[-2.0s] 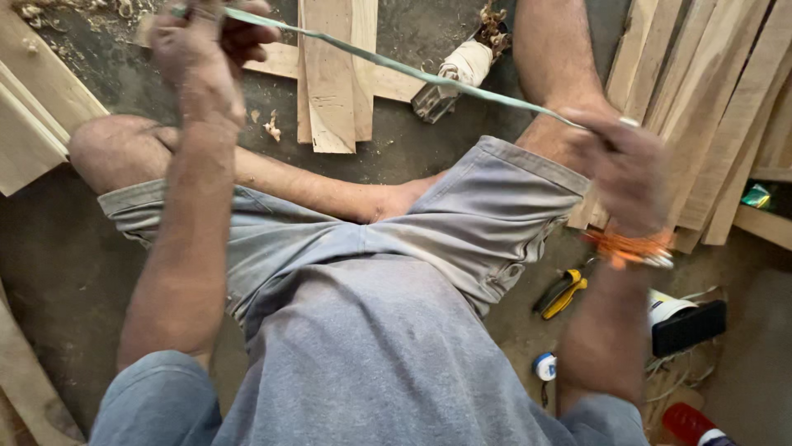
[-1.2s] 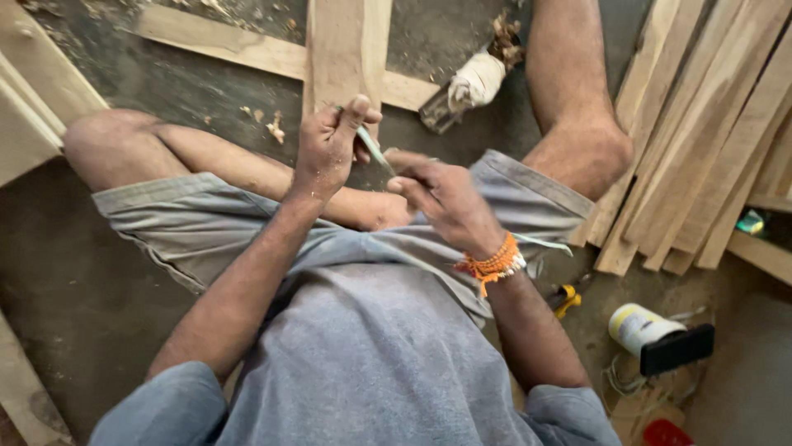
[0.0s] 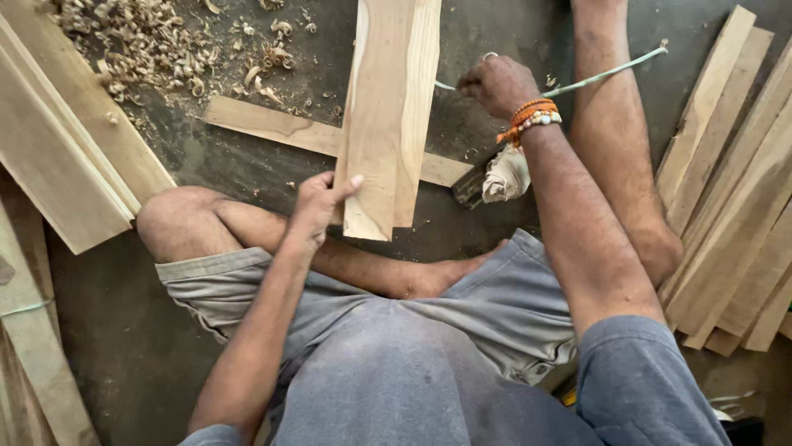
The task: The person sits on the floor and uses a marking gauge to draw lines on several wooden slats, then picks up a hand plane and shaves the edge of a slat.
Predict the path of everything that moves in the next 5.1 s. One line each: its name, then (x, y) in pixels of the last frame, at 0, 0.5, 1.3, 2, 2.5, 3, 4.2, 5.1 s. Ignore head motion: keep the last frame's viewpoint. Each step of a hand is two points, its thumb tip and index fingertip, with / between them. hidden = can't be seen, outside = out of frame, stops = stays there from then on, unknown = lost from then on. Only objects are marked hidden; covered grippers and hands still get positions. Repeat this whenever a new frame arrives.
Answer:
pale green tying strap: (554, 92) (581, 34) (451, 39) (439, 43) (437, 11) (349, 1) (459, 116) (459, 116)
stack of pale-edged wooden planks: (394, 87) (375, 80) (400, 63) (417, 74) stops
left hand: (359, 180)/(360, 179) (336, 170)/(339, 174) (357, 179)/(362, 181) (347, 5)/(325, 5) outside outside (194, 216)/(177, 196) (375, 323)/(346, 313)
right hand: (465, 91)/(463, 87) (485, 93)/(488, 47) (443, 69)/(435, 68) (445, 48)/(448, 39) (448, 16)/(458, 9) (453, 22)/(460, 5) (620, 311)/(645, 302) (402, 330)/(421, 318)

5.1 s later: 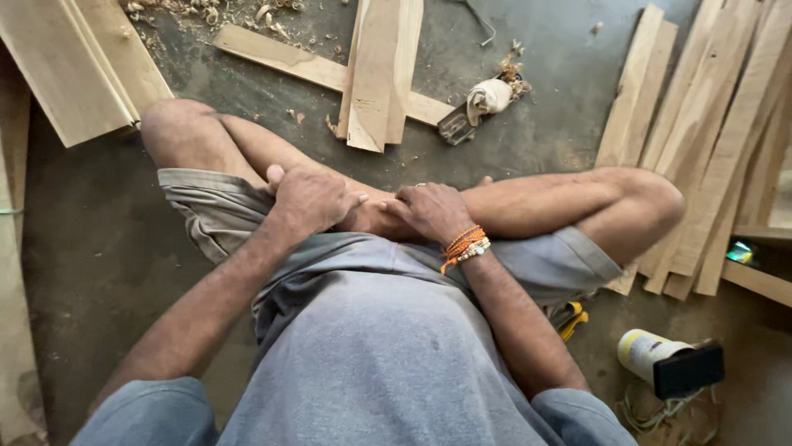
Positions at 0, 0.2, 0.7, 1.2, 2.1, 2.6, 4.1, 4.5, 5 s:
wide tan wooden plank: (56, 62) (56, 62) (56, 62) (56, 62) outside outside (382, 26) stops
left hand: (361, 195)/(331, 196) (349, 193)/(322, 196) (353, 178)/(335, 181) (108, 94)/outside (370, 137)/(281, 78) (391, 156)/(332, 105) (136, 107)/(54, 98) (103, 129)/(69, 131) (315, 131)/(277, 102)
right hand: (387, 203)/(403, 199) (424, 152)/(452, 113) (486, 102)/(477, 85) (447, 117)/(469, 79) (330, 93)/(370, 37) (377, 107)/(393, 77) (402, 115)/(414, 99) (408, 120)/(418, 103) (401, 112)/(409, 99)

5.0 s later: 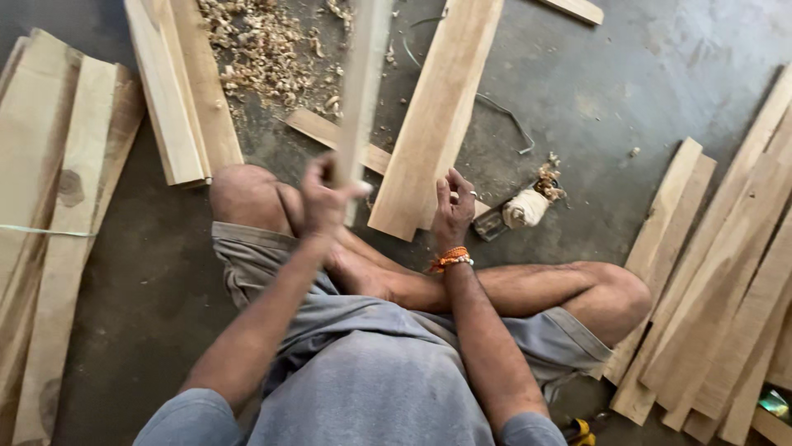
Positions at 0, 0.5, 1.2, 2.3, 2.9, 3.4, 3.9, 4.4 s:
narrow pale wooden slat: (361, 81) (439, 88) (438, 84) (425, 125) stops
bunch of yellowish wooden planks: (163, 74) (163, 74) (163, 74) (163, 74) (132, 58) (199, 36) (323, 67) (380, 89)
left hand: (366, 185)/(340, 154) (411, 199)/(387, 172) (417, 202)/(390, 175) (195, 165)/(135, 148) (182, 148)/(164, 144) (282, 194)/(232, 179) (362, 254)/(306, 215) (350, 238)/(354, 221)
right hand: (441, 182)/(451, 172) (448, 180)/(454, 171) (446, 183)/(451, 175) (429, 195)/(440, 186) (444, 202)/(452, 192) (336, 206)/(356, 163) (306, 204)/(361, 149) (362, 193)/(408, 154)

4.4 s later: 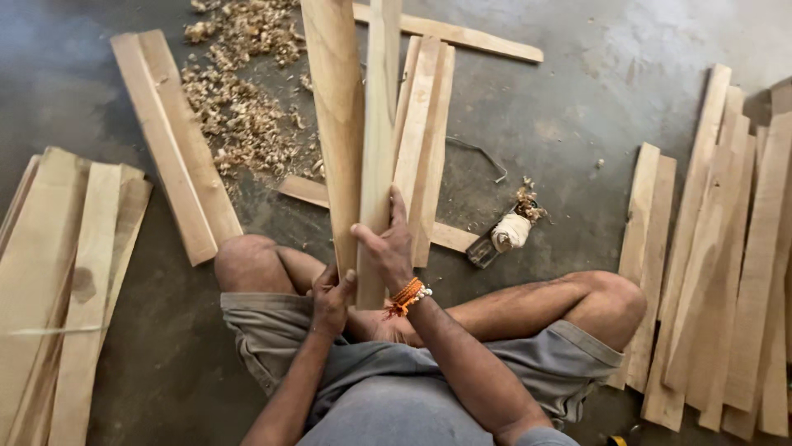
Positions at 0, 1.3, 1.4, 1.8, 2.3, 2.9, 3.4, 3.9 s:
bunch of yellowish wooden planks: (361, 130) (417, 145) (421, 146) (410, 146) (409, 148) (402, 148) (402, 148) hidden
pinkish wooden plank: (162, 149) (162, 149) (162, 149) (162, 149) (162, 149) (163, 135) (202, 137) (402, 160)
left hand: (354, 269)/(356, 253) (384, 265)/(385, 252) (392, 259)/(388, 248) (386, 247)/(373, 236) (385, 239)/(360, 224) (214, 218)/(186, 218) (255, 206)/(236, 197) (412, 259)/(394, 235)
right hand: (359, 224)/(396, 183) (399, 216)/(413, 203) (403, 214)/(414, 202) (396, 204)/(411, 188) (407, 216)/(425, 206) (433, 241)/(444, 231) (416, 239)/(426, 225) (408, 226)/(416, 208)

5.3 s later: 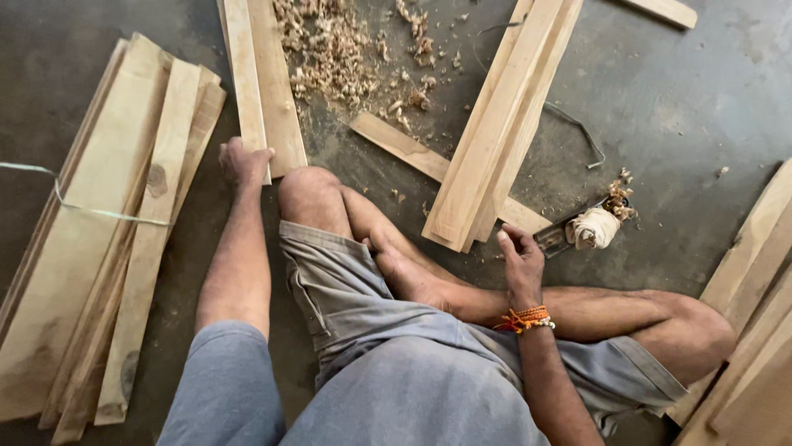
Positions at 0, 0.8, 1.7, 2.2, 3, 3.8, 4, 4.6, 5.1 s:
narrow pale wooden slat: (246, 74) (495, 120) (503, 114) (498, 130) (497, 122) (483, 114) stops
broad light brown wooden board: (277, 74) (277, 74) (277, 74) (277, 74) (277, 74) (228, 87) (219, 83) (207, 94) (338, 109)
left hand: (271, 153)/(246, 146) (460, 237)/(440, 204) (473, 218)/(443, 182) (457, 227)/(440, 204) (451, 214)/(446, 208) (304, 153)/(245, 117) (292, 153)/(236, 114) (238, 118)/(252, 121) (355, 213)/(351, 157)
right hand: (502, 236)/(503, 228) (465, 203)/(477, 179) (478, 194)/(485, 180) (470, 199)/(486, 181) (467, 198)/(484, 186) (490, 247)/(505, 235) (487, 247)/(503, 234) (487, 247)/(502, 235) (445, 211)/(473, 168)

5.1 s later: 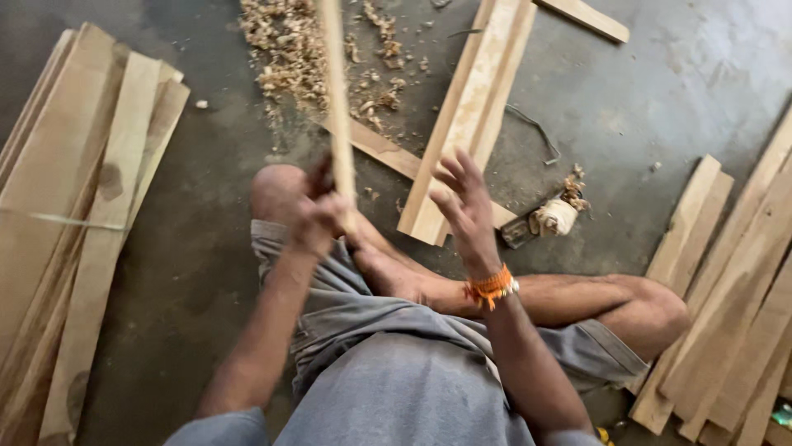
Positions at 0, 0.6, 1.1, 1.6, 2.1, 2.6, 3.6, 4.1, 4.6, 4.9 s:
pale green tying strap: (517, 114) (517, 114) (458, 33) (521, 81) (506, 103) (503, 90) (474, 66) (480, 63) (494, 65) (489, 70)
broad light brown wooden board: (337, 87) (508, 110) (490, 80) (468, 97) stops
left hand: (345, 201)/(337, 146) (439, 101)/(429, 95) (440, 50)/(435, 36) (456, 54)/(454, 52) (454, 72)/(453, 71) (452, 62)/(453, 64) (463, 74)/(461, 61) (457, 52)/(457, 55) (466, 60)/(470, 53) (463, 72)/(468, 66)
right hand: (435, 195)/(459, 153) (502, 161)/(518, 134) (483, 143)/(492, 125) (470, 141)/(481, 131) (516, 145)/(533, 136) (508, 86)/(503, 86) (463, 83)/(463, 71) (467, 83)/(465, 74) (478, 76)/(479, 71) (474, 72)/(472, 72)

